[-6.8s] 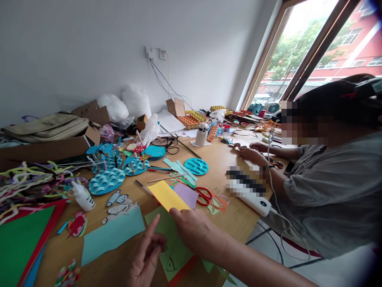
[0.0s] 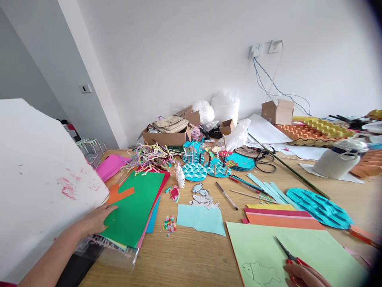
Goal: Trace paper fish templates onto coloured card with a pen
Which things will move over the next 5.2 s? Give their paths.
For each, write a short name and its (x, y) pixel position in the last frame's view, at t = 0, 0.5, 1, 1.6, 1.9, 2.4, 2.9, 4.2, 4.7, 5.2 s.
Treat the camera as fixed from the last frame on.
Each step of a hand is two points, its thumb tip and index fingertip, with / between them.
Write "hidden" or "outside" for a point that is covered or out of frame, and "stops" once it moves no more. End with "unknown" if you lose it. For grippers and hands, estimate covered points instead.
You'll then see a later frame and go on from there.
red-handled scissors: hidden hidden (307, 273) (307, 273) (307, 273) (307, 273) (307, 273) (298, 271) (319, 271) (327, 280)
dark green card scrap: hidden hidden (176, 227) (199, 226) (198, 233) (209, 237) (208, 235) (209, 259) (219, 250) (251, 264)
left hand: (102, 227)/(116, 208) (101, 214)/(116, 201) (171, 211)/(172, 190) (184, 211)/(187, 201) (190, 223)/(188, 226) (191, 232)/(198, 232) (186, 234)/(197, 237) (197, 261)/(209, 249) (211, 250)/(214, 245) (236, 263)/(247, 262)

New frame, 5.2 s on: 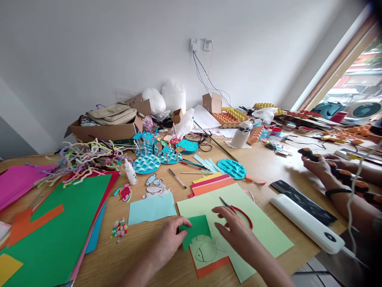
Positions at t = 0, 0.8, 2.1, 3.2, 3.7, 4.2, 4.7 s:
dark green card scrap: (195, 229) (198, 226) (195, 231) (187, 236) stops
left hand: (184, 234)/(192, 228) (165, 240)/(176, 240) (171, 255)/(177, 229) (148, 243)/(159, 224) (151, 250)/(159, 226) (157, 243)/(159, 223) (137, 231)/(144, 214)
right hand: (219, 223)/(212, 213) (210, 217)/(201, 213) (196, 251)/(192, 229) (168, 200)/(164, 195) (161, 193)/(159, 194) (162, 193)/(160, 193) (164, 192)/(161, 193)

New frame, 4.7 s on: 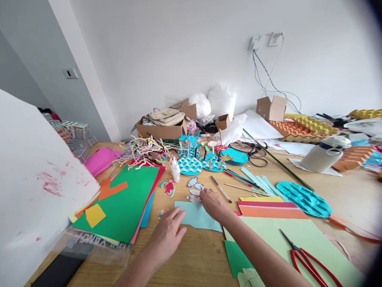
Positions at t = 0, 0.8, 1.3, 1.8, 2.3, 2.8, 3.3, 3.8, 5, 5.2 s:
white paper fish template: (195, 192) (195, 192) (196, 192) (196, 192) (200, 191) (229, 230) (224, 250) (225, 250) (202, 218) (201, 217)
small yellow card scrap: (95, 215) (95, 215) (95, 215) (95, 215) (95, 215) (95, 215) (97, 215) hidden (203, 225) (201, 225)
left hand: (180, 227)/(187, 213) (192, 197)/(191, 192) (193, 199)/(192, 193) (194, 199)/(193, 194) (200, 189)/(199, 187) (101, 208)/(110, 201) (91, 218)/(98, 208) unknown
right hand: (206, 198)/(202, 198) (204, 199)/(201, 200) (204, 201)/(201, 202) (205, 202)/(200, 199) (207, 194)/(203, 193) (238, 232)/(240, 243) (235, 250)/(234, 263) (236, 252)/(236, 262) (207, 221)/(216, 225) (207, 221)/(216, 223)

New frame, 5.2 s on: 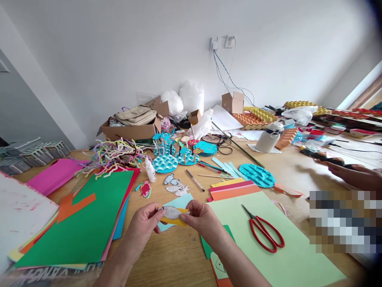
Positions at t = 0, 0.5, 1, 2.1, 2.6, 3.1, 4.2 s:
dark green card scrap: (216, 241) (216, 241) (216, 241) (216, 241) (216, 241) (216, 241) (224, 243)
white paper fish template: (172, 213) (172, 213) (174, 214) (211, 219) (223, 230) (227, 243) (230, 232)
small yellow card scrap: (175, 220) (175, 212) (175, 214) (77, 225) stops
right hand: (178, 215)/(188, 214) (181, 212)/(188, 220) (182, 211)/(189, 222) (223, 219)/(223, 226) (235, 233)/(232, 229) (240, 243)/(237, 239) (244, 236)/(242, 232)

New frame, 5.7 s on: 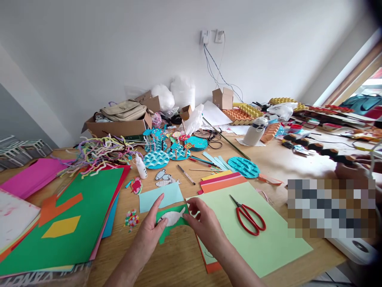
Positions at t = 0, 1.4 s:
left hand: (166, 217)/(163, 194) (166, 219)/(170, 221)
right hand: (185, 214)/(185, 205) (179, 217)/(182, 225)

